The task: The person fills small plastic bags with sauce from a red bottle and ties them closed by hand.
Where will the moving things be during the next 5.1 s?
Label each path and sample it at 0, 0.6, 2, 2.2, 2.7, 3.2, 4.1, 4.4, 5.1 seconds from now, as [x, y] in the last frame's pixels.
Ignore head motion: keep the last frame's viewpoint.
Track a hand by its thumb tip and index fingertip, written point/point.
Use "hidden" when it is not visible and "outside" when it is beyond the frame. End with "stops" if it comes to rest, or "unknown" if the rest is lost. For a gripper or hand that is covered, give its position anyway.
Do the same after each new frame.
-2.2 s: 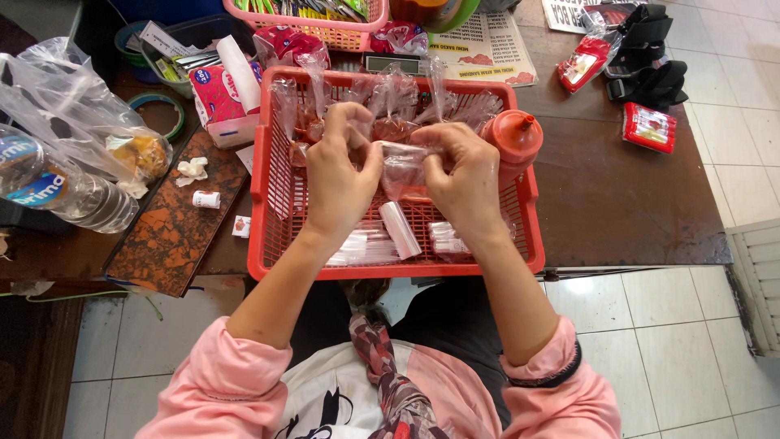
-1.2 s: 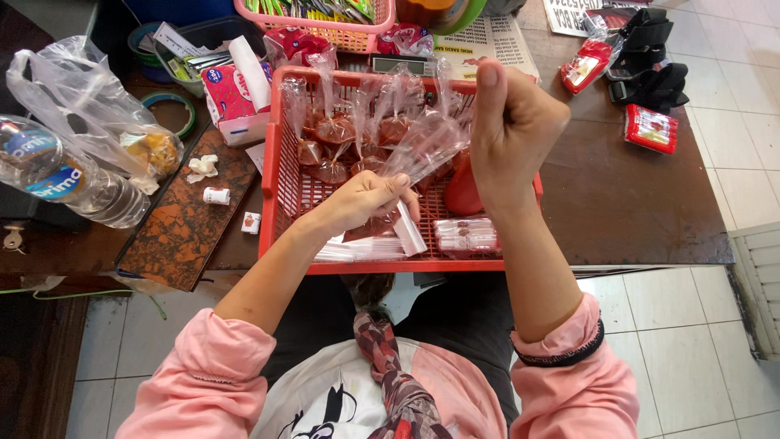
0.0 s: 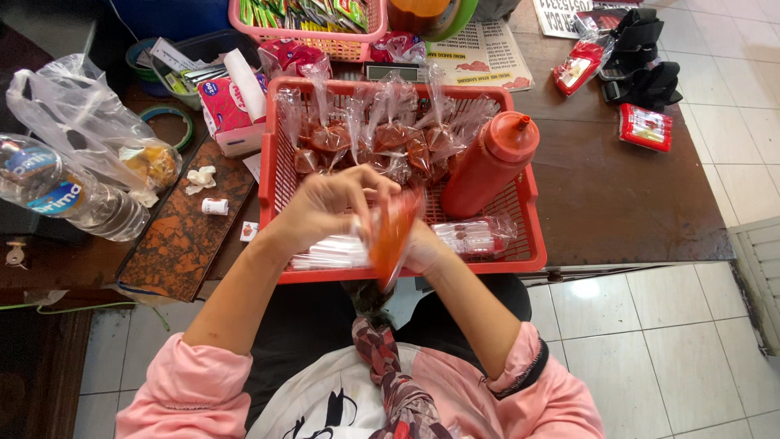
small clear plastic bag of sauce: [392, 232] [389, 202] [386, 200] [378, 209] [399, 224] [403, 227] [357, 220] [334, 171] [378, 119]
left hand: [379, 237]/[369, 230] [371, 191]/[386, 186] [384, 180]/[372, 162] [381, 187]/[378, 174] [403, 217]/[401, 221] [418, 232]/[416, 240] [359, 200]/[373, 206] [323, 162]/[330, 138] [324, 186]/[333, 180]
right hand: [363, 220]/[375, 228] [372, 213]/[378, 213] [392, 190]/[385, 176] [387, 205]/[397, 208] [411, 211]/[412, 232] [444, 203]/[450, 227] [352, 245]/[355, 215] [334, 194]/[338, 156] [375, 129]/[387, 121]

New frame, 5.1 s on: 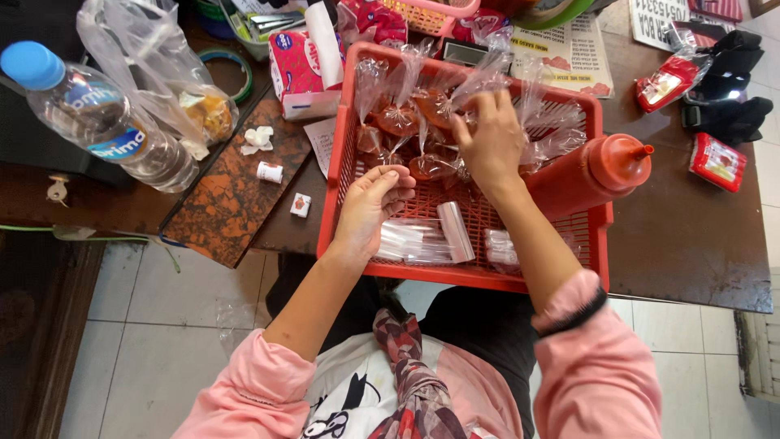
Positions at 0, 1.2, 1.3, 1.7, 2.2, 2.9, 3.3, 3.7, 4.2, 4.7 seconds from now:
small clear plastic bag of sauce: [469, 112] [490, 115] stops
small clear plastic bag: hidden [444, 172] [447, 172] [459, 174] [477, 148] [471, 131] [464, 163] [459, 156] [460, 160] [476, 161]
left hand: [396, 174]/[406, 169] [435, 180]/[436, 162] [451, 174]/[446, 156] [454, 162]/[459, 152] [439, 137]/[437, 130] [446, 108]/[421, 118] [464, 161]/[444, 164] [437, 148]/[433, 153] [436, 152]/[445, 136] [474, 180]/[481, 140]
right hand: [453, 118]/[467, 111] [449, 177]/[453, 163] [455, 174]/[453, 150] [496, 136]/[480, 139] [538, 125]/[520, 127] [520, 135]/[552, 107] [477, 154]/[474, 160] [489, 154]/[471, 157] [481, 151]/[481, 134] [484, 153]/[504, 138]

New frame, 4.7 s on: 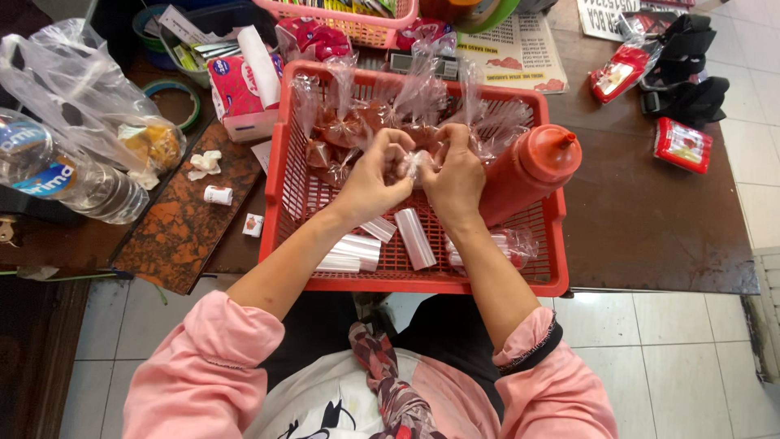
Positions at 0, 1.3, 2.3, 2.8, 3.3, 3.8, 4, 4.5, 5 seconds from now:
small clear plastic bag: [413, 166] [400, 159] [408, 160] [382, 145] [416, 149] [401, 168] [402, 178] [409, 175] [415, 178]
left hand: [411, 185]/[411, 145] [370, 152]/[377, 121] [384, 152]/[366, 105] [353, 137]/[352, 155] [416, 161]/[383, 114] [395, 145]/[404, 140] [399, 151]/[404, 149] [407, 160]/[408, 155] [408, 156]/[409, 152]
right hand: [425, 157]/[440, 141] [424, 165]/[423, 152] [429, 170]/[437, 147] [376, 192]/[377, 174] [419, 153]/[418, 159] [422, 179]/[403, 171] [409, 184]/[396, 186] [400, 182]/[408, 180] [469, 217]/[475, 213]

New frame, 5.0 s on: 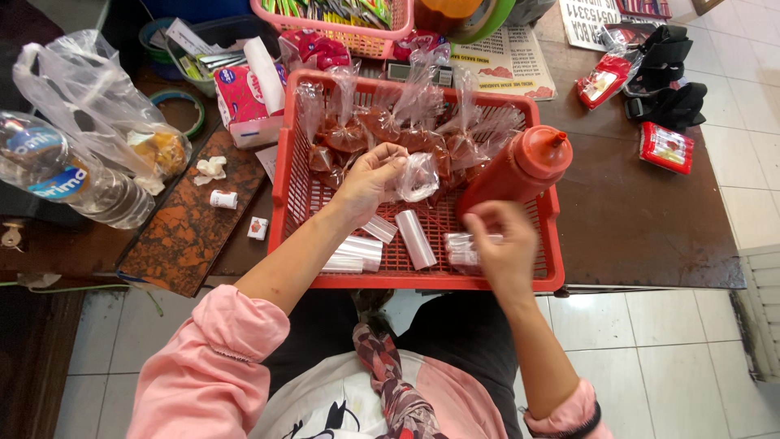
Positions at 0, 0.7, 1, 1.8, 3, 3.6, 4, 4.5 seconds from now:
small clear plastic bag: [416, 178] [391, 163] [382, 161] [387, 163] [386, 167] [389, 168] [383, 164] [376, 157]
red squeeze bottle: [514, 174] [478, 159] [487, 153] [500, 139] [482, 162] [507, 169] [517, 173] [524, 172]
left hand: [410, 157]/[410, 154] [376, 141]/[376, 138] [368, 139]/[368, 138] [372, 143]/[372, 144] [382, 143]/[379, 149] [386, 149]/[382, 152] [367, 157]/[374, 153] [370, 152]/[363, 147]
right hand: [469, 214]/[474, 211] [457, 198]/[502, 133] [466, 189]/[454, 121] [468, 162]/[441, 116] [461, 186]/[464, 123] [480, 184]/[543, 142] [490, 178]/[574, 145] [433, 183]/[426, 172]

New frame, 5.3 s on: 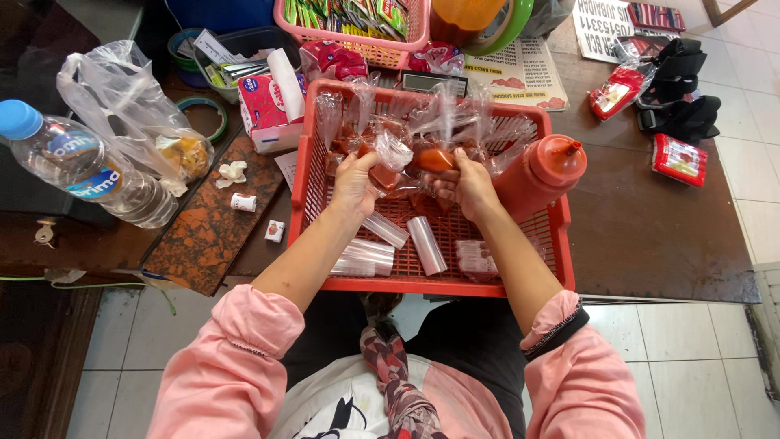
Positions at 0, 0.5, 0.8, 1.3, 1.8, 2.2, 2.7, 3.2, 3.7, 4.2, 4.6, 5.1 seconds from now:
small clear plastic bag of sauce: [435, 156] [423, 176] stops
small clear plastic bag: [389, 161] [398, 158] [419, 162] [420, 172] [423, 183] [413, 182] [403, 201] [416, 234] [423, 206] [415, 210] [411, 223] [417, 223]
left hand: [389, 153]/[373, 149] [397, 151]/[381, 151] [420, 169]/[414, 151] [412, 167]/[403, 162] [407, 189]/[425, 174] [402, 169]/[408, 154] [422, 165]/[400, 101] [434, 206]/[442, 243] [435, 229]/[429, 190] [411, 198]/[413, 194] [414, 204]/[417, 205] [424, 201]/[399, 177]
right hand: [457, 149]/[445, 160] [413, 177]/[404, 175] [436, 159]/[425, 153] [423, 170]/[434, 162] [443, 167]/[427, 154] [437, 173]/[417, 169] [410, 177]/[424, 181] [427, 128]/[441, 162] [431, 139]/[433, 181] [430, 197]/[430, 177] [417, 212]/[413, 197] [430, 205]/[428, 186]

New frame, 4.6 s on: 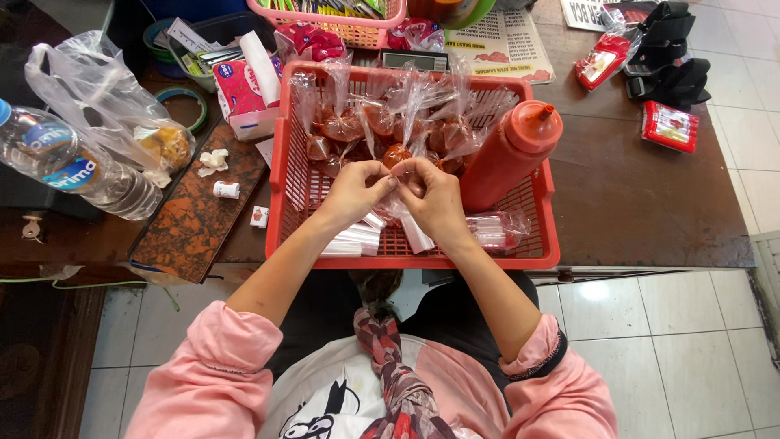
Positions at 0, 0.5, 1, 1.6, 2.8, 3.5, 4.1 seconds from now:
small clear plastic bag: [392, 201] [398, 200] [404, 190] [371, 167] [358, 163] [353, 165] [374, 158]
red squeeze bottle: [511, 156] [511, 156] [511, 156] [466, 137] [467, 120] [463, 124] [452, 148]
left hand: [395, 181]/[398, 183] [404, 177]/[379, 155] [392, 171]/[389, 157] [348, 146]/[366, 145] [354, 158]/[367, 129] [351, 158]/[362, 129] [373, 140]/[376, 105]
right hand: [397, 189]/[392, 174] [410, 181]/[406, 162] [418, 198]/[444, 174] [448, 174]/[487, 114] [423, 135]/[402, 113] [422, 165]/[397, 117] [451, 184]/[462, 117]

